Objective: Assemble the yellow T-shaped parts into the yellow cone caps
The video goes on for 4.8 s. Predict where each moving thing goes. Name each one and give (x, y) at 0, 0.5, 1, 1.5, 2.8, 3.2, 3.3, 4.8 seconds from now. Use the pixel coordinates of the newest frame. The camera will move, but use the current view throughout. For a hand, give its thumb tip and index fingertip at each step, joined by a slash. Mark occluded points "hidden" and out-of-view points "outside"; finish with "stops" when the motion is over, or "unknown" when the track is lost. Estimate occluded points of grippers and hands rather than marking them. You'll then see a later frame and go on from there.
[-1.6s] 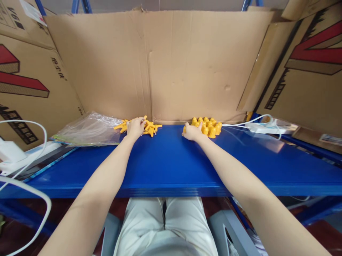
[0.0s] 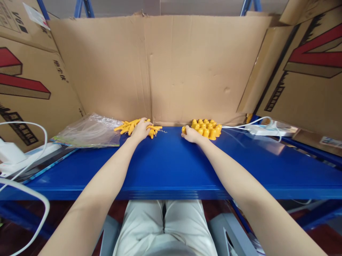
yellow T-shaped corkscrew part: (152, 128) (154, 130) (157, 131) (158, 133) (158, 131) stops
yellow cone cap: (184, 129) (177, 133) (172, 132) (172, 133) (172, 130) stops
left hand: (148, 128)/(152, 126) (152, 131)/(154, 129) (155, 133)/(156, 130) (159, 136)/(158, 132) (160, 135)/(157, 131) (160, 135)/(157, 131) (160, 134)/(157, 130) (163, 133)/(158, 130)
right hand: (182, 135)/(184, 132) (178, 135)/(177, 132) (172, 135)/(170, 131) (172, 135)/(167, 133) (174, 126)/(175, 135) (174, 125)/(175, 135) (173, 132)/(174, 128) (173, 133)/(171, 130)

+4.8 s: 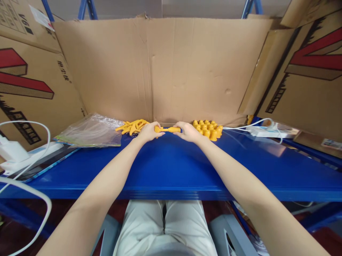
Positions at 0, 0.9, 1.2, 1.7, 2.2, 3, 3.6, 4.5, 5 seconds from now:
yellow T-shaped corkscrew part: (159, 129) (160, 130) (161, 130) (162, 129) (162, 129) (178, 130) (181, 128) (185, 126) (185, 126)
yellow cone cap: (175, 129) (175, 133) (175, 133) (177, 132) (178, 131) (185, 131) hidden hidden hidden
left hand: (164, 134)/(160, 130) (163, 134)/(160, 129) (163, 134)/(161, 128) (164, 132)/(161, 127) (165, 131)/(162, 126) (162, 135)/(163, 133) (161, 135)/(162, 135) (158, 135)/(160, 135) (154, 137)/(158, 136)
right hand: (174, 133)/(173, 130) (171, 130)/(172, 133) (172, 130)/(170, 131) (174, 129)/(173, 131) (175, 128)/(174, 130) (182, 136)/(180, 136) (184, 134)/(183, 130) (190, 131)/(185, 133) (191, 127)/(191, 125)

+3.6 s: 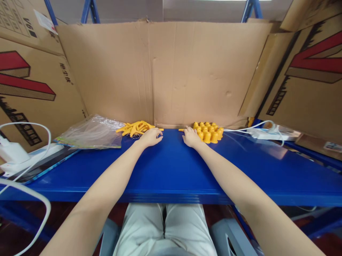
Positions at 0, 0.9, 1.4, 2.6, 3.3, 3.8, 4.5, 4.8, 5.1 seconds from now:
yellow T-shaped corkscrew part: hidden hidden (156, 135) (167, 138) (165, 139) (166, 140) (161, 134) stops
yellow cone cap: hidden hidden hidden (181, 135) (181, 138) (177, 139) (176, 134) (176, 132) (173, 133)
left hand: (162, 137)/(163, 137) (159, 137)/(160, 137) (155, 139)/(159, 138) (162, 139)/(171, 136) (168, 141)/(164, 138) (169, 140)/(163, 139) (160, 139)/(161, 136) stops
right hand: (184, 136)/(183, 131) (190, 133)/(186, 135) (192, 129)/(191, 127) (178, 141)/(181, 140) (186, 138)/(181, 138) (180, 142)/(176, 140) (177, 139)/(173, 134) (176, 137)/(173, 131) (177, 135)/(177, 132)

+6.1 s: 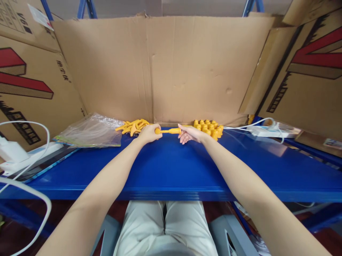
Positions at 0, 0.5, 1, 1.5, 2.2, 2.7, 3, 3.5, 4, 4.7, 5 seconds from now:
yellow T-shaped corkscrew part: (160, 131) (160, 131) (159, 131) (160, 130) (160, 131) (160, 131) (160, 132) (170, 122) (176, 123) (184, 125) (184, 125)
yellow cone cap: (175, 131) (176, 130) (174, 130) (175, 131) (174, 131) (174, 132) (174, 132) (182, 123) hidden hidden hidden
left hand: (160, 135)/(160, 132) (162, 134)/(161, 131) (163, 134)/(159, 131) (164, 134)/(161, 131) (164, 134)/(160, 131) (164, 134)/(161, 131) (164, 134)/(160, 131) (164, 135)/(161, 120) (161, 136)/(161, 130) (161, 138)/(161, 134) (162, 138)/(162, 135)
right hand: (177, 123)/(178, 136) (180, 119)/(180, 136) (177, 132)/(176, 127) (178, 123)/(179, 135) (177, 126)/(178, 137) (179, 122)/(177, 139) (176, 129)/(175, 134) (183, 123)/(185, 120) unknown

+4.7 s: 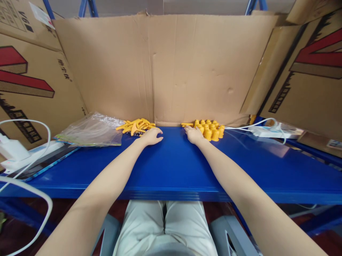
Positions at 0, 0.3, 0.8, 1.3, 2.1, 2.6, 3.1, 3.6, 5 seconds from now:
yellow T-shaped corkscrew part: hidden hidden hidden hidden hidden hidden (153, 131) (157, 132) (170, 131)
yellow cone cap: hidden hidden hidden hidden hidden (185, 136) (181, 132) (181, 133) (173, 138)
left hand: (162, 138)/(162, 134) (162, 138)/(163, 135) (163, 138)/(163, 136) (162, 138)/(163, 136) (162, 138)/(163, 136) (155, 133)/(158, 129) (150, 137)/(149, 132) (147, 130)/(148, 130) (169, 136)/(170, 135)
right hand: (188, 131)/(183, 128) (188, 132)/(184, 127) (185, 132)/(183, 125) (186, 131)/(184, 125) (198, 129)/(198, 126) (185, 131)/(184, 130) (177, 138)/(181, 137) (177, 138)/(181, 137) (174, 140)/(171, 141)

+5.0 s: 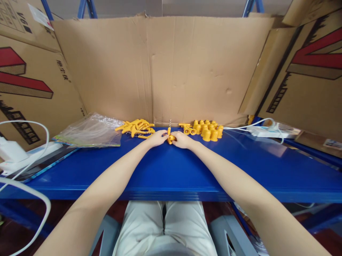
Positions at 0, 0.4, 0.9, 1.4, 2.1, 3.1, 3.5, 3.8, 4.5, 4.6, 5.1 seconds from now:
yellow T-shaped corkscrew part: (169, 132) (168, 132) (161, 126) (160, 134) (161, 133) (158, 134) (159, 132) stops
yellow cone cap: (172, 139) (172, 139) (175, 132) (176, 136) (177, 133) (172, 132) stops
left hand: (168, 137)/(169, 136) (167, 137)/(166, 140) (159, 128)/(159, 127) (157, 137)/(158, 135) (159, 136)/(160, 135) (157, 137)/(158, 134) (158, 135)/(159, 132) (158, 135)/(159, 132) (160, 133)/(160, 130) (161, 133)/(160, 130) (163, 134)/(159, 131)
right hand: (173, 141)/(170, 141) (173, 141)/(170, 141) (177, 135)/(175, 133) (177, 138)/(175, 137) (177, 135)/(174, 132) (176, 136)/(175, 129) (177, 122)/(179, 135) (174, 129)/(176, 133) (177, 124)/(180, 133) (177, 124)/(181, 133) (178, 122)/(178, 135)

